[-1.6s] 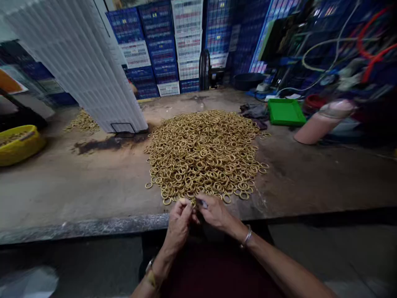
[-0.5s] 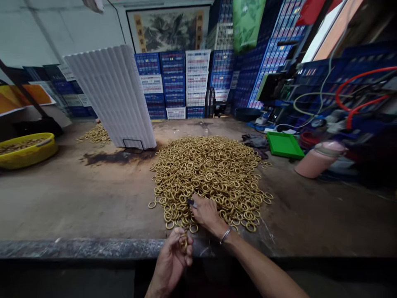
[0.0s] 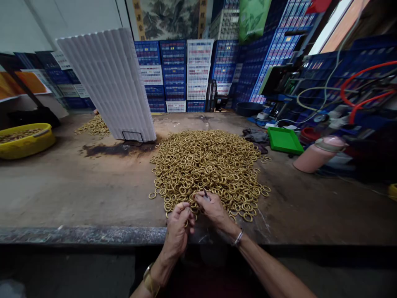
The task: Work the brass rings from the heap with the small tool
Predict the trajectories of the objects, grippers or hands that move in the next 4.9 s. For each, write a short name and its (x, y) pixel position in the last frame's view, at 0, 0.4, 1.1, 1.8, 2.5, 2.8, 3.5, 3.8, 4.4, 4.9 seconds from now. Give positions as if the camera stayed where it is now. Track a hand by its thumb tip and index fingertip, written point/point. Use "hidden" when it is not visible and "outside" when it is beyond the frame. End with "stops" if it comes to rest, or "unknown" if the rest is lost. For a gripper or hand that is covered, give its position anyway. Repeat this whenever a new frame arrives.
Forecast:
small dark-bladed trimming tool: (207, 195) (207, 206) (210, 211) (198, 211) (196, 196) (202, 209) (203, 215) (199, 219) (210, 210) (204, 216)
handful of brass rings: (187, 222) (193, 213) (198, 218) (193, 228) (179, 233) (187, 223) (194, 216) (193, 221) (178, 233) (182, 235)
left hand: (190, 207)/(189, 206) (196, 208)/(197, 210) (198, 213)/(198, 221) (192, 224)/(192, 234) (182, 217)/(183, 222) (189, 208)/(189, 208) (194, 212)/(194, 218) (195, 213)/(194, 220) (182, 214)/(182, 221) (186, 220)/(187, 222)
right hand: (196, 195)/(195, 200) (196, 205)/(193, 209) (203, 209)/(202, 216) (202, 216)/(198, 218) (196, 197)/(194, 197) (194, 208)/(192, 209) (200, 214)/(198, 218) (202, 220)/(199, 224) (208, 211)/(205, 211) (204, 220)/(204, 215)

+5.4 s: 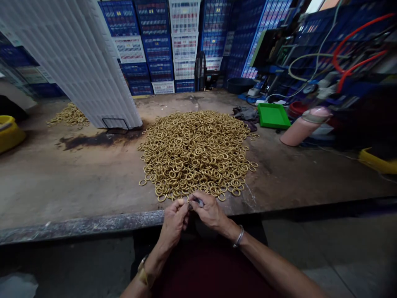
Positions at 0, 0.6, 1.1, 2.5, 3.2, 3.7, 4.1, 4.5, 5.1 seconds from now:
small dark-bladed trimming tool: (198, 201) (200, 194) (200, 198) (193, 188) (203, 187) (200, 192) (204, 189) (196, 201) (230, 194)
handful of brass rings: (186, 207) (187, 210) (187, 214) (175, 219) (185, 207) (187, 198) (190, 202) (190, 203) (188, 217)
left hand: (189, 202)/(190, 207) (190, 204)/(190, 211) (190, 204)/(193, 210) (179, 204)/(180, 207) (188, 195)/(187, 193) (191, 196)/(193, 199) (191, 195)/(192, 202) (191, 196)/(191, 203) (193, 202)/(194, 210)
right hand: (191, 202)/(190, 203) (190, 197)/(193, 203) (191, 199)/(192, 204) (197, 190)/(195, 187) (196, 186)/(196, 188) (192, 191)/(191, 192) (196, 188)/(195, 193) (199, 203)/(195, 205) (228, 195)/(226, 192)

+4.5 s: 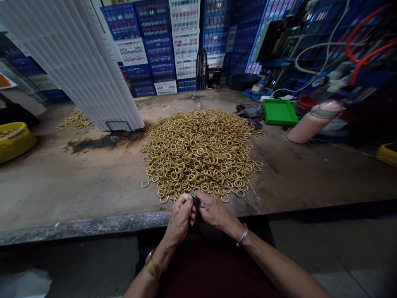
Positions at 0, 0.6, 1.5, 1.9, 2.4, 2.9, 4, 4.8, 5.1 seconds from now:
small dark-bladed trimming tool: (198, 202) (233, 195) (220, 204) (213, 204) (214, 200) (204, 208) (210, 201) (212, 199) (219, 198)
handful of brass rings: (191, 205) (189, 219) (195, 217) (191, 210) (191, 210) (191, 210) (189, 219) (193, 212) (191, 210)
left hand: (192, 198)/(193, 205) (194, 205)/(196, 212) (198, 200)/(199, 203) (199, 202)/(199, 208) (200, 202)/(202, 208) (199, 202)/(200, 211) (192, 203)/(193, 208) (196, 199)/(197, 203) (202, 203)/(202, 199)
right hand: (201, 204)/(197, 207) (232, 196)/(229, 193) (214, 203)/(211, 201) (203, 204)/(203, 205) (207, 199)/(205, 203) (207, 210)/(203, 211) (215, 204)/(210, 200) (216, 203)/(212, 200) (210, 199)/(212, 203)

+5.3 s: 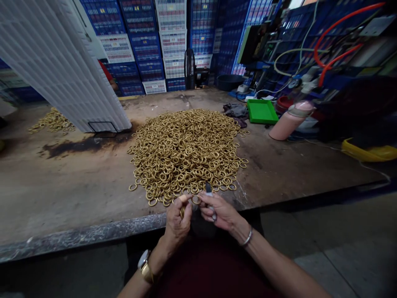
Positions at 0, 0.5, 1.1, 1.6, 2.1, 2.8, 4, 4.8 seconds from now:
small dark-bladed trimming tool: (209, 192) (207, 191) (202, 193) (202, 200) (196, 201) (196, 186) (201, 191) (196, 204)
handful of brass rings: (183, 211) (187, 209) (179, 209) (181, 209) (179, 213) (182, 225) (183, 209) (185, 210)
left hand: (190, 205)/(192, 197) (191, 207)/(195, 204) (192, 201)/(194, 205) (192, 202)/(193, 209) (191, 207)/(191, 217) (183, 209)/(189, 211) (192, 204)/(193, 202) (186, 201)/(184, 207)
right hand: (198, 196)/(200, 199) (196, 196)/(199, 198) (192, 194)/(195, 200) (196, 200)/(195, 203) (202, 204)/(196, 204) (199, 189)/(196, 185) (191, 193)/(193, 197) (193, 203)/(192, 208)

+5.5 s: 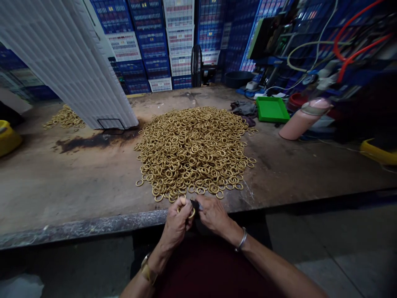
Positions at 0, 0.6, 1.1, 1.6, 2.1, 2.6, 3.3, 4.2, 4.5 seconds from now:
small dark-bladed trimming tool: (197, 204) (200, 191) (206, 195) (205, 201) (207, 196) (196, 204) (190, 190) (202, 193) (203, 195)
handful of brass rings: hidden hidden (199, 198) (195, 200) (194, 201) (190, 204) hidden (191, 201) (191, 201)
left hand: (191, 203)/(189, 212) (195, 228)/(194, 237) (204, 237)/(205, 240) (196, 202)/(195, 205) (191, 200)/(192, 208) (190, 204)/(191, 213) (184, 203)/(182, 204) (191, 198)/(192, 205) (190, 199)/(191, 203)
right hand: (201, 207)/(196, 208) (203, 193)/(202, 190) (203, 196)/(199, 192) (197, 201)/(195, 202) (199, 196)/(198, 200) (200, 206)/(195, 207) (193, 195)/(193, 187) (193, 192)/(195, 196) (197, 195)/(196, 199)

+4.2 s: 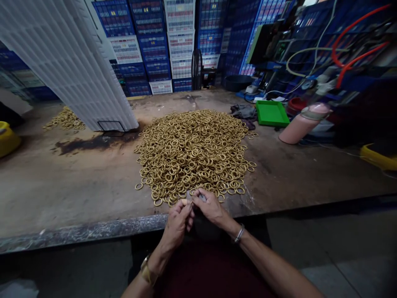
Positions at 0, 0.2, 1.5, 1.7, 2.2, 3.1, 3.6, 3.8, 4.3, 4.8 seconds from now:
small dark-bladed trimming tool: (202, 197) (203, 200) (194, 195) (198, 197) (206, 198) (197, 206) (196, 200) (202, 190) (201, 191) (202, 199)
handful of brass rings: (191, 205) (191, 206) (180, 220) (182, 216) (186, 207) (190, 207) (190, 209) (183, 218) (181, 219) (188, 213)
left hand: (191, 203)/(192, 209) (190, 203)/(191, 208) (183, 206)/(184, 209) (185, 200)/(187, 203) (192, 203)/(193, 208) (191, 202)/(191, 209) (188, 206)/(189, 214) (185, 203)/(187, 210) (184, 203)/(186, 206) (190, 201)/(192, 201)
right hand: (193, 196)/(195, 201) (197, 200)/(196, 204) (199, 199)/(193, 196) (196, 201)/(190, 197) (195, 198)/(195, 197) (197, 208)/(195, 211) (200, 204)/(194, 201) (203, 195)/(200, 187) (205, 195)/(201, 191) (200, 201)/(197, 198)

